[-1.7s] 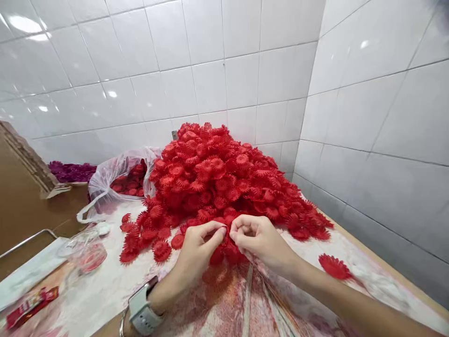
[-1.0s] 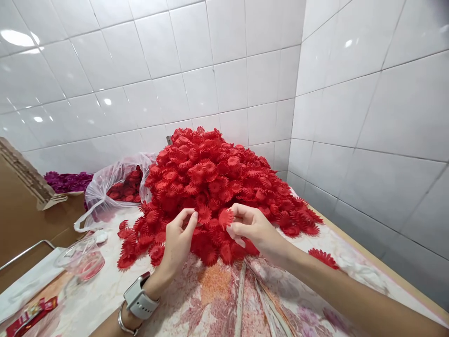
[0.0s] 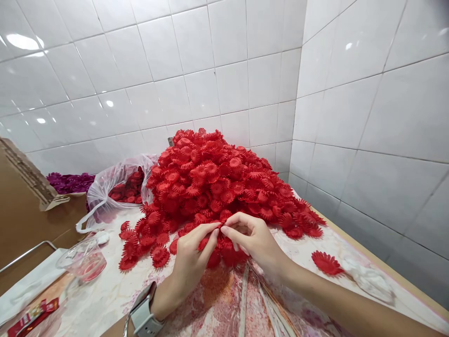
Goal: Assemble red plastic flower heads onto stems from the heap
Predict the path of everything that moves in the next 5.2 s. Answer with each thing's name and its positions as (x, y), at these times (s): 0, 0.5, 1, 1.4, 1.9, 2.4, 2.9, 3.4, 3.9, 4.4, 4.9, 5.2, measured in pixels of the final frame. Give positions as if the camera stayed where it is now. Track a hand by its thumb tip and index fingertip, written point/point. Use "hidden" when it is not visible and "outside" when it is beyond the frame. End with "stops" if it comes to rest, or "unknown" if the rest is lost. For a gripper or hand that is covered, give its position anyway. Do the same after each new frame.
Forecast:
red plastic flower head: (221, 227) (222, 220) (223, 226) (221, 221) (225, 226) (228, 234) stops
left hand: (216, 233)/(222, 228) (221, 229)/(217, 221) (225, 234)/(216, 210) (215, 221)/(212, 222) (220, 229)/(222, 226) (225, 231)/(221, 248) (217, 226)/(215, 247) (221, 229)/(227, 233) (220, 231)/(226, 223) (219, 232)/(227, 223) (219, 232)/(228, 232) (223, 233)/(222, 239)
right hand: (221, 227)/(224, 232) (229, 220)/(232, 214) (228, 216)/(234, 217) (228, 218)/(233, 220) (224, 226)/(219, 218) (223, 222)/(231, 235) (222, 229)/(234, 254) (225, 229)/(232, 256) (224, 226)/(249, 248) (224, 225)/(248, 245) (223, 225)/(247, 244) (220, 233)/(245, 249)

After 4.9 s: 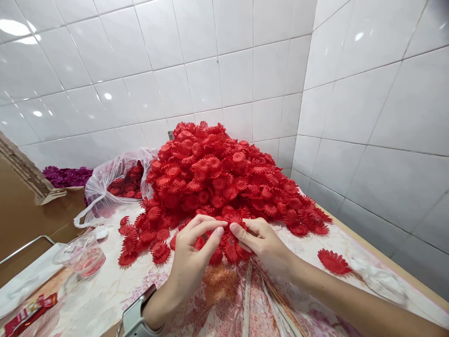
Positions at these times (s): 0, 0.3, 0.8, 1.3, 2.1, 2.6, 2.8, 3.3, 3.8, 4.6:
red plastic flower head: (229, 231) (230, 234) (219, 240) (218, 240) hidden hidden hidden hidden hidden hidden
left hand: (222, 229)/(231, 229) (226, 230)/(225, 236) (217, 228)/(221, 237) (215, 234)/(221, 238) (197, 221)/(202, 221) (198, 221)/(208, 214) (201, 222)/(214, 214) (200, 219)/(216, 221) (221, 224)/(223, 227) (218, 232)/(223, 227)
right hand: (227, 222)/(251, 242) (223, 230)/(249, 247) (221, 235)/(219, 237) (220, 240)/(233, 236) (224, 238)/(231, 242) (240, 241)/(231, 257) (237, 228)/(234, 242) (237, 213)/(241, 219) (233, 222)/(232, 219) (226, 232)/(234, 228)

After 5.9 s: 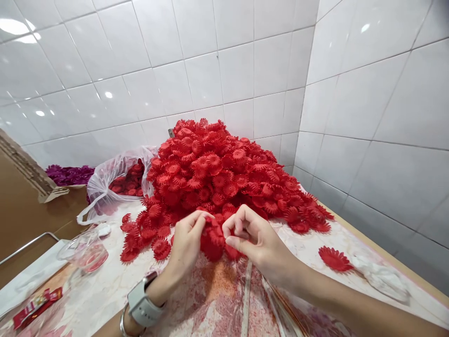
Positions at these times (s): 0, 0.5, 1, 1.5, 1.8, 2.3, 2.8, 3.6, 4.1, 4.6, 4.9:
red plastic flower head: (216, 232) (228, 219) (225, 223) (229, 223) hidden hidden hidden hidden hidden hidden hidden
left hand: (209, 215)/(209, 230) (217, 218)/(219, 225) (228, 226)/(221, 224) (231, 232)/(232, 229) (211, 212)/(211, 217) (218, 223)/(214, 207) (226, 227)/(225, 233) (232, 235)/(236, 236) (202, 209)/(205, 213) (218, 223)/(221, 224) (228, 231)/(230, 231)
right hand: (227, 237)/(243, 233) (227, 218)/(246, 221) (226, 227)/(229, 212) (226, 216)/(228, 215) (226, 215)/(229, 207) (233, 213)/(239, 210) (232, 217)/(233, 209) (224, 221)/(220, 211) (233, 223)/(225, 203) (225, 219)/(230, 210) (223, 223)/(232, 219)

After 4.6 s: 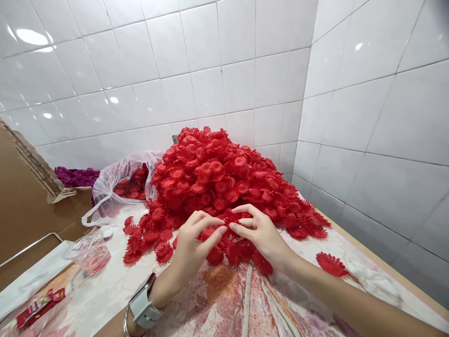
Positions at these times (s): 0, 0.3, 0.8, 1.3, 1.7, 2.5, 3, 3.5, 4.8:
left hand: (221, 226)/(223, 227) (231, 234)/(232, 235) (233, 238)/(235, 237) (229, 233)/(229, 232) (232, 237)/(236, 241) (229, 234)/(234, 231) (231, 235)/(230, 241) (227, 233)/(227, 243) (221, 223)/(223, 229)
right hand: (228, 222)/(232, 215) (225, 226)/(234, 223) (228, 226)/(235, 225) (227, 227)/(227, 214) (227, 225)/(227, 221) (229, 224)/(230, 218) (227, 224)/(225, 218) (231, 240)/(224, 223) (230, 227)/(227, 221)

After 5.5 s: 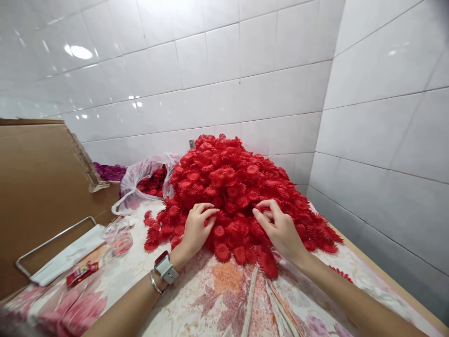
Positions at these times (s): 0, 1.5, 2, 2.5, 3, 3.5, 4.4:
left hand: (213, 217)/(221, 214) (161, 176)/(157, 171) (219, 205)/(220, 195) (282, 246)/(280, 251) (244, 228)/(237, 227) (221, 232)/(216, 244) (224, 233)/(211, 254)
right hand: (252, 210)/(256, 214) (250, 230)/(242, 239) (210, 257)/(195, 224) (256, 180)/(235, 156) (255, 188)/(253, 188) (246, 226)/(241, 229) (242, 237)/(236, 238)

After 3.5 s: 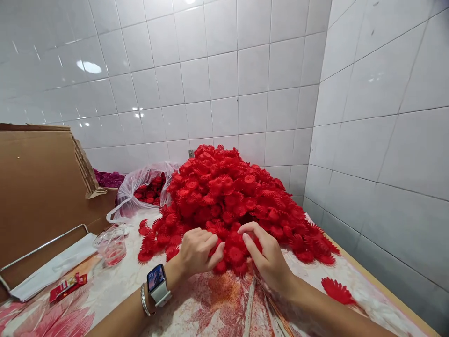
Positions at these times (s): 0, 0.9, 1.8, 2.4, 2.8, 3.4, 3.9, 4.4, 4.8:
stack of red flower petals: hidden hidden hidden hidden (225, 234) (238, 246) (234, 247) (234, 253) (235, 255)
left hand: (220, 241)/(215, 254) (222, 242)/(209, 264) (210, 227)/(217, 224) (210, 232)/(213, 243) (222, 236)/(222, 224) (236, 246)/(236, 236) (239, 251)/(235, 243) (237, 253)/(239, 247) (241, 262)/(239, 245)
right hand: (245, 235)/(240, 238) (241, 247)/(235, 248) (241, 246)/(235, 247) (227, 269)/(217, 257) (239, 241)/(233, 242) (239, 255)/(229, 233) (234, 258)/(223, 235) (231, 266)/(228, 237) (234, 266)/(227, 250)

